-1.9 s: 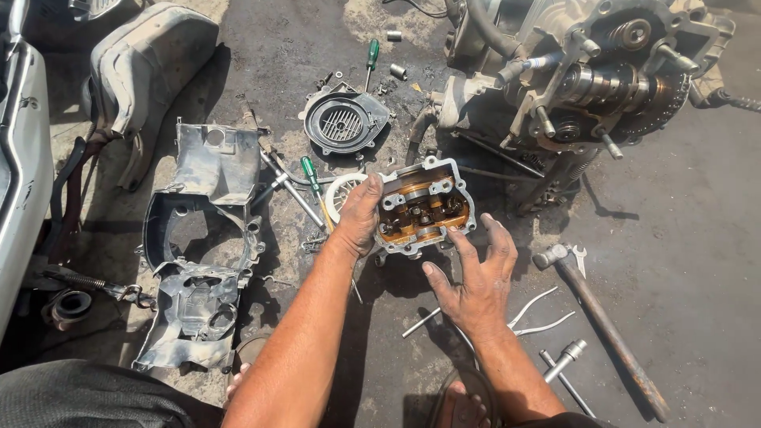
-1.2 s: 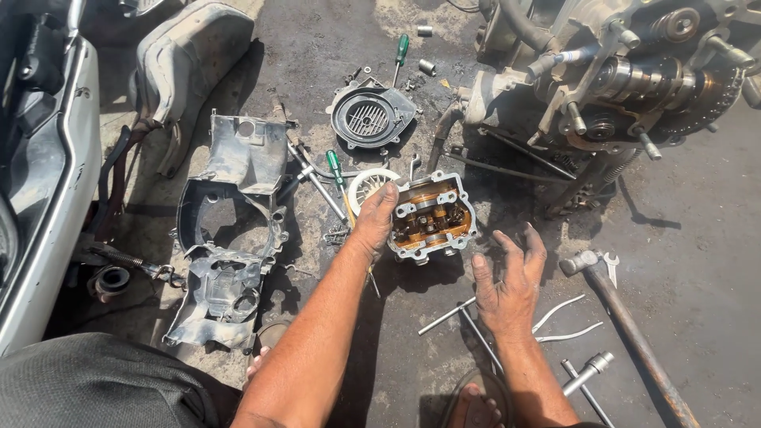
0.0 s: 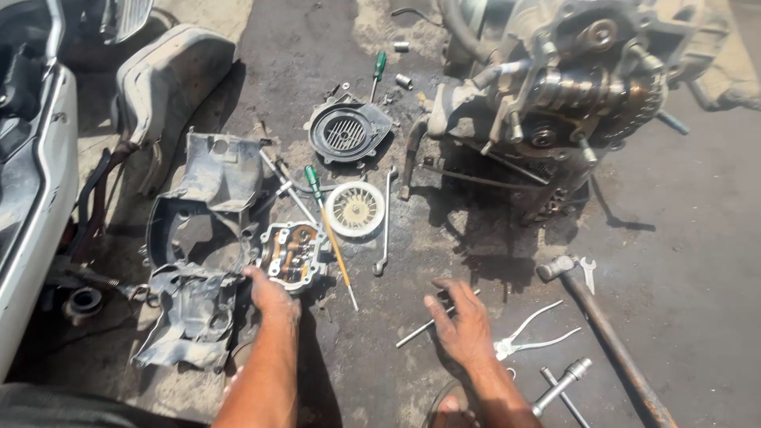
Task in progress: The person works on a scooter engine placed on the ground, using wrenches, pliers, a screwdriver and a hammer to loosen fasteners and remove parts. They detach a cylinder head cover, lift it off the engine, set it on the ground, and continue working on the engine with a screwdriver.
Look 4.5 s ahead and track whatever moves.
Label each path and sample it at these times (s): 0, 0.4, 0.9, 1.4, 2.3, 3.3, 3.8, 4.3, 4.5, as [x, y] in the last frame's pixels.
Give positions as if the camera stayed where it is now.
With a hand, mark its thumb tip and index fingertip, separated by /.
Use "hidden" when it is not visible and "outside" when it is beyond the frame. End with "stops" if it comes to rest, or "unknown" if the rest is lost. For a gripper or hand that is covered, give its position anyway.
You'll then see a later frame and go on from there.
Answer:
metal cylinder head cover: [293, 254] [270, 251] [404, 249] stops
left hand: [244, 265]/[272, 259] [225, 265]/[249, 287] [389, 135]/[344, 108] [630, 51]/outside [615, 49]/outside [609, 61]/outside unknown
right hand: [429, 298]/[436, 282] [414, 300]/[420, 286] [419, 299]/[425, 283] [463, 282]/[465, 272] [625, 115]/[660, 56] [617, 112]/[643, 74] [525, 308]/[535, 292] [458, 364]/[463, 340] [457, 355]/[462, 335]

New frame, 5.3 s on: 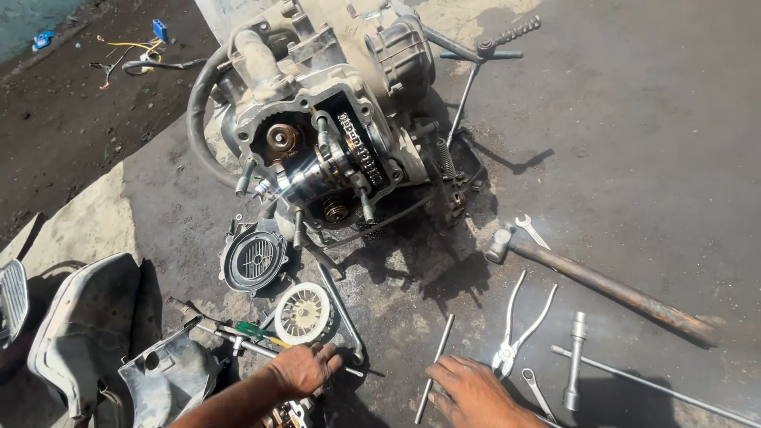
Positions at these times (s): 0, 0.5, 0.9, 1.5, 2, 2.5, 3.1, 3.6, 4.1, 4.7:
long screwdriver with yellow shaft and green handle: [291, 346] [410, 330] [438, 296] [415, 307] [392, 285] [376, 274] [377, 269] [387, 305] [383, 302] [358, 305]
left hand: [324, 375]/[338, 355] [403, 343]/[416, 305] [420, 263]/[386, 205] [357, 183]/[381, 128] [348, 189]/[364, 149] [341, 198]/[347, 165] [343, 211]/[355, 171] [344, 198]/[363, 159] [348, 192]/[359, 163] [349, 187]/[362, 159]
right hand: [431, 402]/[431, 377] [406, 419]/[402, 350] [438, 332]/[413, 307] [411, 325]/[396, 330] [388, 319]/[372, 305] [373, 307]/[362, 297] [376, 300]/[367, 297] [384, 333]/[369, 343] [376, 328]/[368, 340] [341, 330]/[329, 342]

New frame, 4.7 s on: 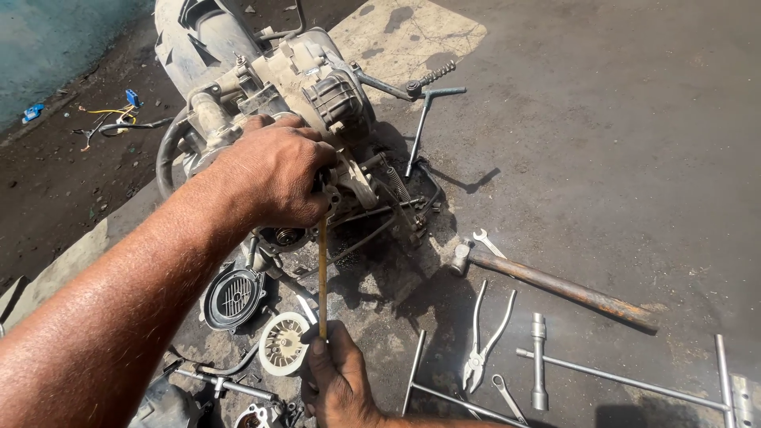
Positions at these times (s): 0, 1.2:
left hand: [316, 200]/[329, 175] [349, 217]/[370, 197]
right hand: [314, 333]/[304, 346] [300, 334]/[289, 338]

